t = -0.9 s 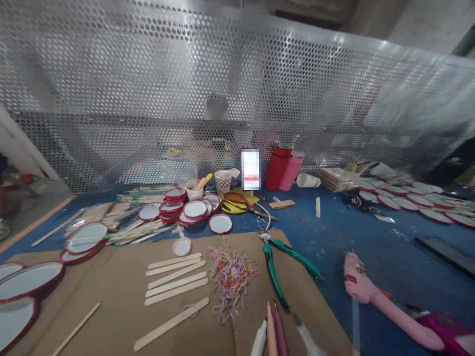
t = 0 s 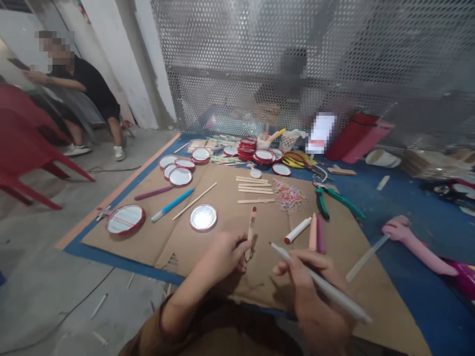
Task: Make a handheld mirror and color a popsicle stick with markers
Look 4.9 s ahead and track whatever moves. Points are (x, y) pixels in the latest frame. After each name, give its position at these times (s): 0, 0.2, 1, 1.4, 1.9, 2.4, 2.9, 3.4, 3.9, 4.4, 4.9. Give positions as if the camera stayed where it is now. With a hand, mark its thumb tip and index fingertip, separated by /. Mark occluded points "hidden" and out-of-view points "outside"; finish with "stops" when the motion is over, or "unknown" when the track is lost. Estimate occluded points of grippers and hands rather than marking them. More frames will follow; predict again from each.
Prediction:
gray marker: (319, 282) (297, 268) (283, 263) (283, 261) (281, 264) (280, 263) (276, 262) (277, 266) (278, 262) (276, 263) (274, 263)
right hand: (291, 255)/(288, 259) (274, 249)/(274, 244) (263, 251)/(262, 241) (265, 249)/(264, 239) (262, 251)/(261, 241) (261, 251)/(261, 240) (260, 252)/(260, 241) stops

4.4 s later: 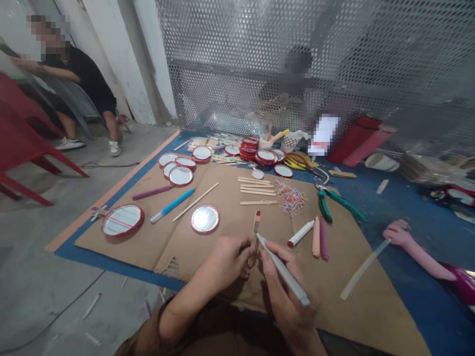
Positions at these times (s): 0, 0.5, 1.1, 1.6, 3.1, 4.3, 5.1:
gray marker: (282, 269) (279, 269) (281, 270) (279, 271) (278, 271) (279, 274) (289, 282)
right hand: (265, 257)/(264, 245) (263, 257)/(262, 245) (266, 256)/(264, 246) (267, 257)/(263, 246) (269, 256)/(265, 245) (267, 259)/(265, 249) (275, 263)/(274, 255)

